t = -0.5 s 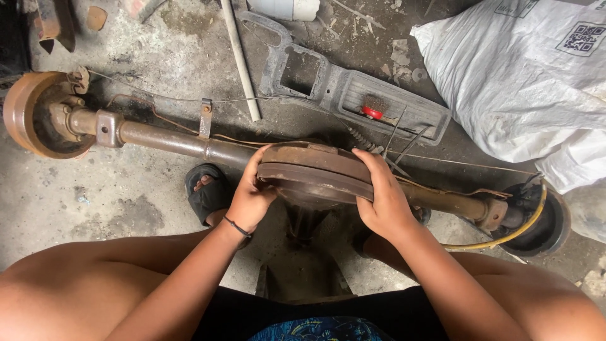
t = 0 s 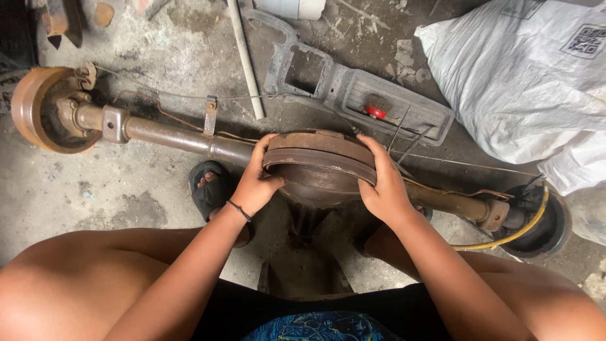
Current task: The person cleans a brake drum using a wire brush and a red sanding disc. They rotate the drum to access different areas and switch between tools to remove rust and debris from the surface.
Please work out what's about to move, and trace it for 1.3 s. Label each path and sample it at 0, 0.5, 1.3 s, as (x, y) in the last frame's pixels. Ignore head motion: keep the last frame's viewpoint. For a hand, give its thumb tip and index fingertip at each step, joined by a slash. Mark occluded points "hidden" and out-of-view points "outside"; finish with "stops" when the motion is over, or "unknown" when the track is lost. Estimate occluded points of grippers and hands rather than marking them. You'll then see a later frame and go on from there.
left hand: (284, 179)/(280, 134) (315, 169)/(303, 128) (303, 167)/(290, 138)
right hand: (364, 169)/(361, 134) (363, 170)/(368, 134) (381, 112)/(381, 118)

